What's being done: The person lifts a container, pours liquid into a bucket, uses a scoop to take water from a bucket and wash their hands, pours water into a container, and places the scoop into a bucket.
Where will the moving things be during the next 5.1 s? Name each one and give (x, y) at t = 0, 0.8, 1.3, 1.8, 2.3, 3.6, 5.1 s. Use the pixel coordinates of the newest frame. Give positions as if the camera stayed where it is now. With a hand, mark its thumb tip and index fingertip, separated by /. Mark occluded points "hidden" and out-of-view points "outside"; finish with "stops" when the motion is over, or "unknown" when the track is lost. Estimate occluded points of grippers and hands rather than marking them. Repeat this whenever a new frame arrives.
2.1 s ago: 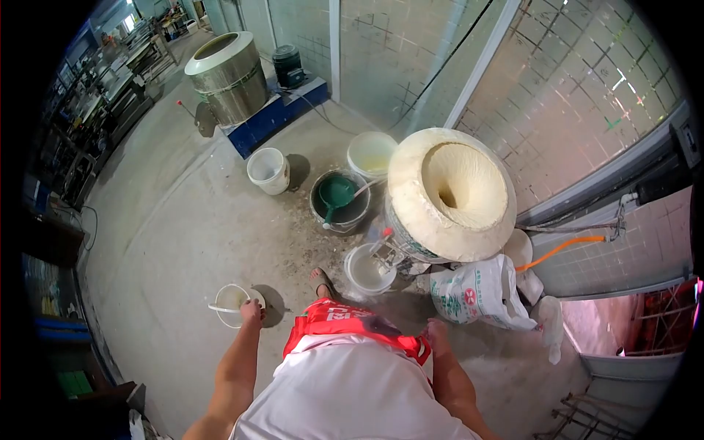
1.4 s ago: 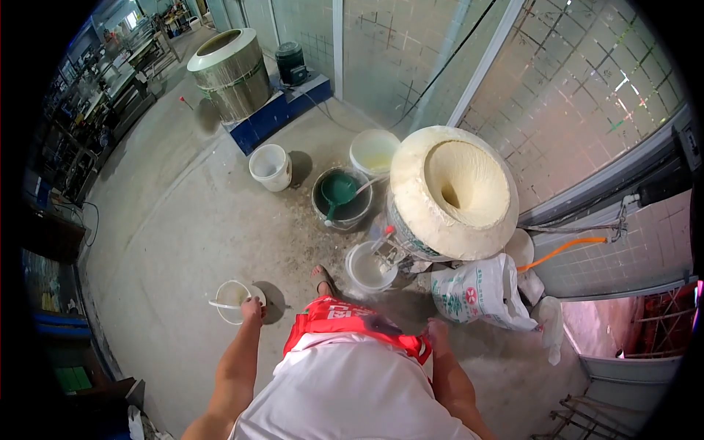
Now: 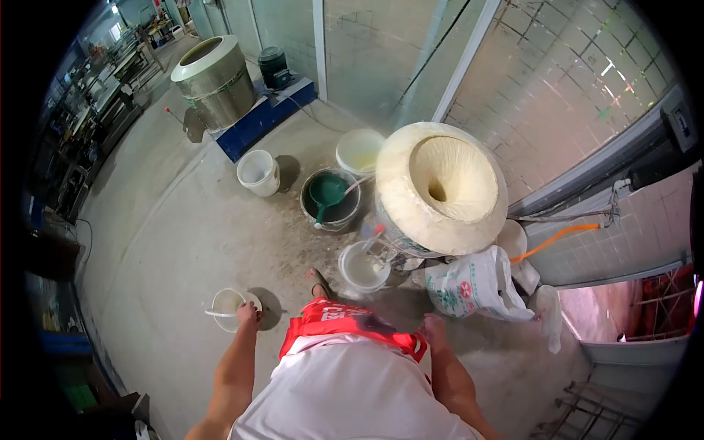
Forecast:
left hand: (252, 302)/(251, 301) (246, 312)/(246, 312) (231, 274)/(232, 274) (229, 273)/(230, 273) (234, 274)/(235, 275) (250, 277)/(251, 278) (279, 295)/(280, 296)
right hand: (427, 322)/(424, 316) (424, 323)/(421, 325) (413, 323)/(409, 324) (397, 334)/(396, 339) (393, 353)/(397, 353) (416, 336)/(423, 333) (444, 328)/(442, 324)

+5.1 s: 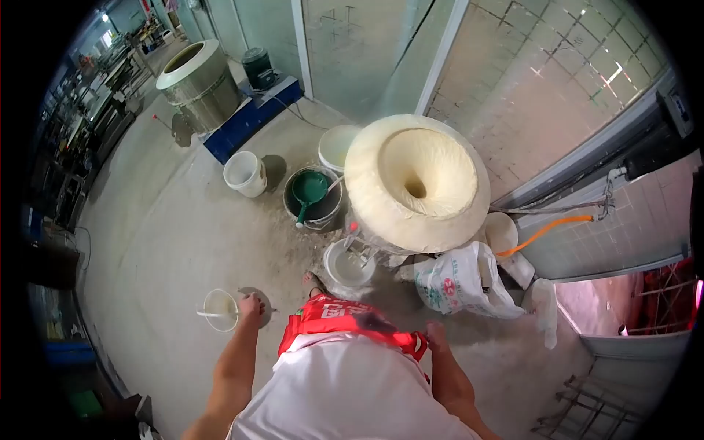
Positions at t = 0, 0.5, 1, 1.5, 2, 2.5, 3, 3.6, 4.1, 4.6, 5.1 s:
left hand: (255, 294)/(257, 295) (253, 311)/(254, 312) (251, 309)/(253, 310) (252, 312)/(253, 312) (253, 310)/(253, 312) stops

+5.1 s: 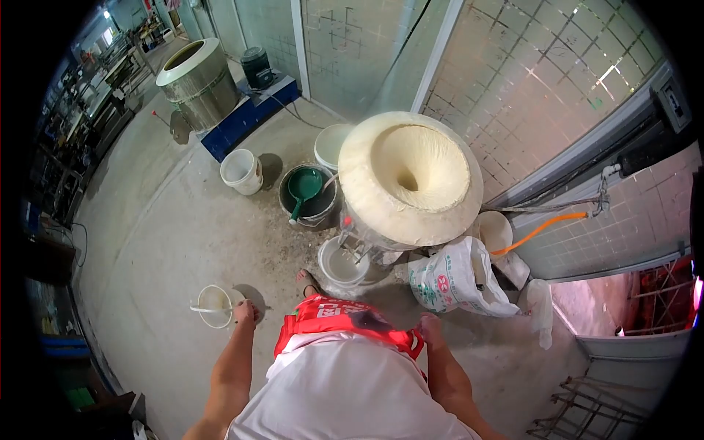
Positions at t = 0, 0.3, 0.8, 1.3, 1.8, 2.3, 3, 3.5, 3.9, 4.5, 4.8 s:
left hand: (249, 301)/(250, 301) (249, 301)/(249, 301) (249, 301)/(249, 300) (248, 299)/(249, 299) (248, 301)/(248, 301) (247, 302)/(249, 302) (244, 310)/(246, 309) (236, 277)/(238, 278) (234, 273)/(236, 273) (242, 270)/(245, 270) (239, 272)/(242, 273)
right hand: (422, 320)/(421, 314) (422, 321)/(420, 315) (422, 318)/(419, 313) (422, 318)/(420, 311) (421, 318)/(418, 315) (423, 319)/(420, 315) (415, 317)/(418, 317) (413, 324)/(414, 319) (403, 339)/(407, 338) (421, 316)/(419, 314) (412, 333)/(410, 329)

